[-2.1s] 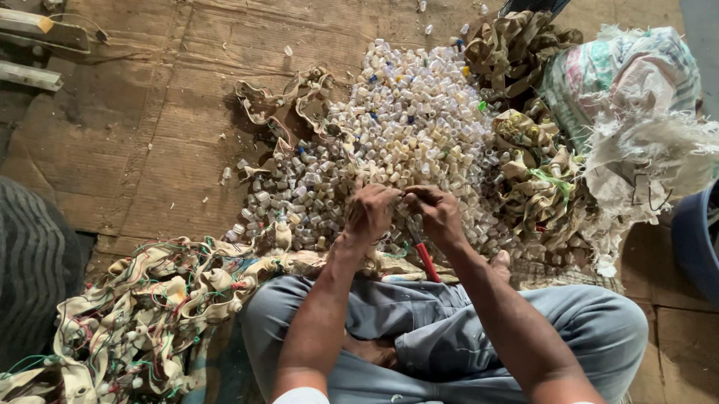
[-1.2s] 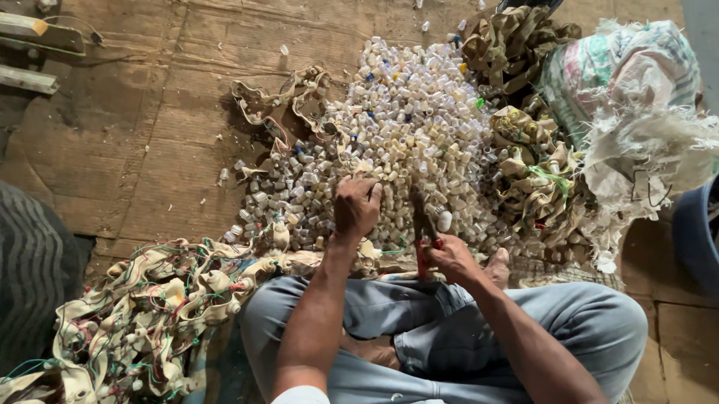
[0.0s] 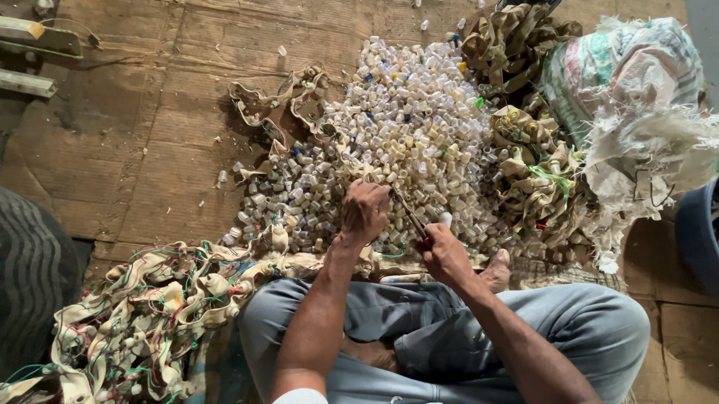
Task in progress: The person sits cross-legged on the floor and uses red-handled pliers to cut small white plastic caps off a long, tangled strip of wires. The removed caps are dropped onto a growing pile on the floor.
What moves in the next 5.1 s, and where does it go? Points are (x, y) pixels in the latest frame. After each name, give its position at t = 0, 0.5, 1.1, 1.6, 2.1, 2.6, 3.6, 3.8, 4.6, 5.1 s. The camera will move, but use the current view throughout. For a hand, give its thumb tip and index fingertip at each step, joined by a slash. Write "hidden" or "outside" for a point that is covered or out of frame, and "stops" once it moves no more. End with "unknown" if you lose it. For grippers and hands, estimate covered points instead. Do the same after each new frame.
red-handled pliers: (413, 220) (424, 222) (413, 237) (416, 262) stops
long beige strip with wires and caps: (348, 156) (347, 156) (346, 167) (349, 168) (349, 166) (347, 169) stops
left hand: (383, 196)/(389, 190) (379, 196)/(386, 190) (336, 184)/(343, 181) (351, 193)/(357, 193) (363, 199)/(364, 186) (370, 205)/(374, 188) (385, 211)/(383, 205) (385, 214)/(381, 210) (385, 212)/(383, 205) (388, 209)/(383, 201)
right hand: (413, 242)/(426, 240) (413, 237)/(424, 245) (414, 248)/(417, 247) (384, 189)/(372, 196) (391, 187)/(381, 185) (383, 203)/(380, 193) (394, 199)/(393, 205) (395, 203)/(389, 203) (395, 204)/(391, 201) (400, 201)/(395, 200)

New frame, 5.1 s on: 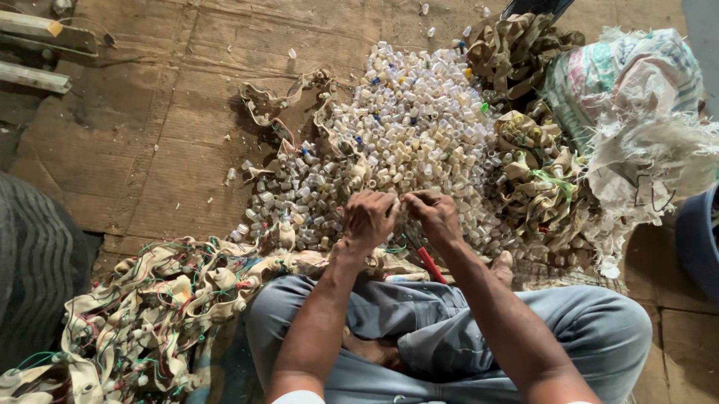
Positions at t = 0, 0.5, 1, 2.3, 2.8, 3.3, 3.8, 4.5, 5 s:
red-handled pliers: (424, 252) (424, 252) (420, 245) (426, 225) (424, 226) (422, 225) (421, 225) (436, 218) (433, 237)
left hand: (398, 205)/(393, 197) (401, 205)/(401, 190) (396, 200)/(395, 196) (395, 198)/(396, 188) (397, 197)/(398, 193) (396, 197)/(398, 191) (395, 195)/(397, 190) (367, 190)/(373, 188) (351, 183)/(356, 182)
right hand: (410, 197)/(405, 196) (414, 187)/(405, 192) (422, 266)/(433, 245) (438, 265)/(434, 254) (435, 261)/(437, 256) (430, 260)/(430, 245) (414, 249)/(427, 265) (432, 236)/(434, 244) (425, 227)/(429, 214)

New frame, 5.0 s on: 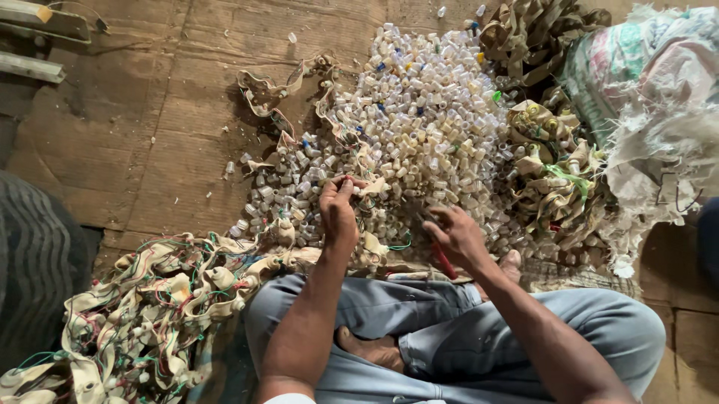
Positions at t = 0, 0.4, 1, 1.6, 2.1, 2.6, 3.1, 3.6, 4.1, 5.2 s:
red-handled pliers: (433, 238) (432, 238) (432, 239) (428, 232) (444, 219) (419, 224) (420, 223) (437, 225) (446, 246) (446, 246)
long beige strip with wires and caps: (358, 160) (360, 159) (349, 157) (351, 158) (351, 156) (355, 159) (357, 158) (349, 157) (354, 164) (380, 162)
left hand: (347, 180)/(353, 179) (358, 180)/(348, 164) (378, 191)/(385, 184) (389, 191)/(386, 188) (390, 188)/(384, 189) (393, 194)/(389, 196) (396, 196)/(394, 193) (384, 191)/(379, 195) (389, 205)/(387, 206) (384, 231)/(390, 223)
right hand: (425, 225)/(429, 212) (385, 193)/(381, 185) (419, 194)/(408, 178) (440, 249)/(450, 236) (441, 244)/(439, 244) (420, 248)/(424, 245) (423, 258)/(419, 235) (437, 239)/(446, 226) (261, 379)/(258, 363) (398, 174)/(392, 166)

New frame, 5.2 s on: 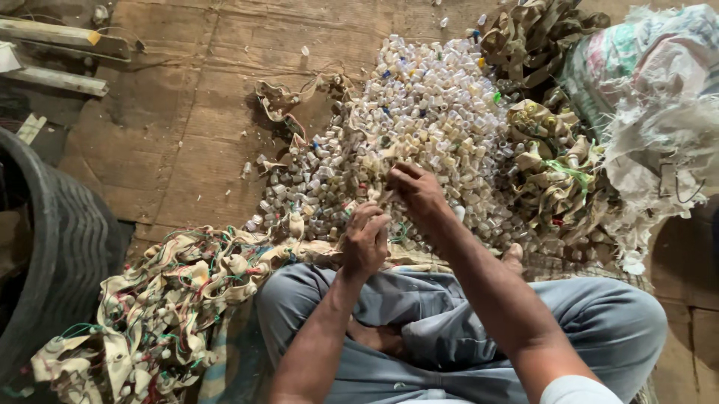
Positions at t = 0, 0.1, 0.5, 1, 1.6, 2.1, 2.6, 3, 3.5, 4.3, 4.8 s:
red-handled pliers: (441, 237) (441, 237) (441, 237) (441, 237) (441, 237) (439, 232) (437, 227) (436, 224) (427, 224) (413, 220) (412, 223)
long beige strip with wires and caps: (379, 163) (378, 159) (379, 160) (377, 163) (370, 163) (368, 168) (366, 172) stops
left hand: (383, 224)/(387, 216) (385, 224)/(388, 215) (385, 192)/(383, 186) (381, 187)/(382, 185) (377, 184)/(387, 190) (384, 190)/(383, 191) (390, 196)/(385, 195) (383, 193)/(384, 193) (379, 190)/(377, 190) (377, 188)/(377, 187) (382, 190)/(380, 193)
right hand: (397, 174)/(392, 168) (401, 173)/(396, 161) (397, 216)/(394, 178) (399, 207)/(391, 178) (393, 208)/(391, 191) (392, 192)/(389, 189) (396, 187)/(392, 181) (433, 241)/(444, 218) (437, 248)/(445, 242) (426, 249)/(427, 242) (426, 250)/(431, 246)

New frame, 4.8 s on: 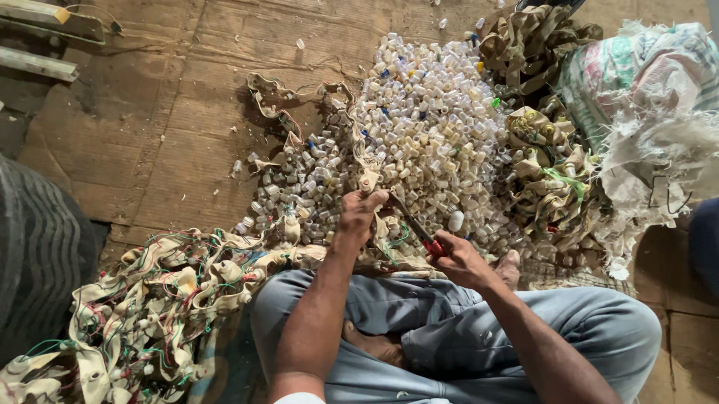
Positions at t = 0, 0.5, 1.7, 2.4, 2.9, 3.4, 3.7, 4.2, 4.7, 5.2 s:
red-handled pliers: (419, 230) (417, 234) (431, 224) (431, 243) (432, 259) (432, 259) (433, 234) (430, 231) (429, 226) (425, 224)
long beige strip with wires and caps: (366, 173) (372, 177) (364, 167) (374, 174) (353, 168) (353, 168) (352, 167) (355, 166) stops
left hand: (386, 192)/(384, 195) (386, 202)/(383, 205) (367, 176)/(379, 187) (388, 196)/(384, 194) (391, 198)/(388, 188) (392, 198)/(393, 193) (390, 192)/(388, 190) (386, 190)/(384, 187) (393, 190)/(389, 188) (394, 194)/(392, 191)
right hand: (430, 257)/(434, 253) (429, 264)/(430, 258) (431, 246)/(431, 246) (389, 201)/(390, 195) (407, 195)/(403, 191) (408, 196)/(403, 187) (436, 256)/(445, 228) (439, 254)/(438, 252) (434, 252)/(432, 235) (424, 247)/(430, 239)

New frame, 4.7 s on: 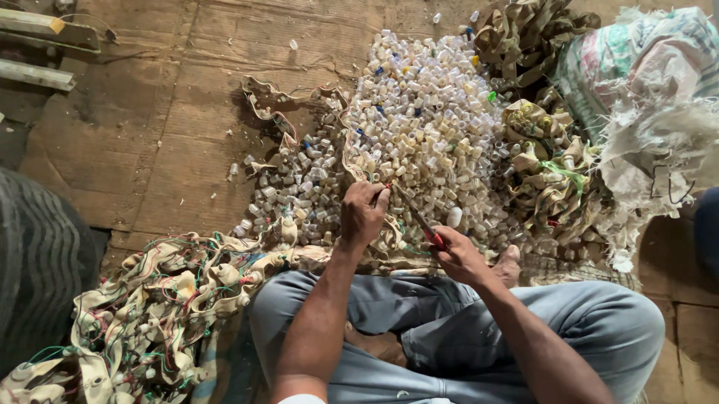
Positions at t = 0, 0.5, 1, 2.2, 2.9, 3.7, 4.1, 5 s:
red-handled pliers: (424, 226) (420, 223) (412, 219) (432, 251) (432, 251) (434, 225) (431, 222) (416, 225)
long beige strip with wires and caps: (352, 166) (351, 165) (349, 167) (356, 169) (346, 161) (336, 169) stops
left hand: (386, 191)/(383, 189) (387, 194)/(386, 192) (385, 189)/(384, 190) (356, 182)/(362, 186) (379, 200)/(378, 186) (379, 191)/(376, 190) (377, 192)/(376, 190) (386, 200)/(380, 202)
right hand: (430, 252)/(429, 234) (421, 247)/(426, 238) (413, 243)/(422, 256) (384, 177)/(384, 168) (398, 190)/(395, 183) (429, 243)/(447, 225) (431, 239)/(431, 249) (427, 251)/(429, 241)

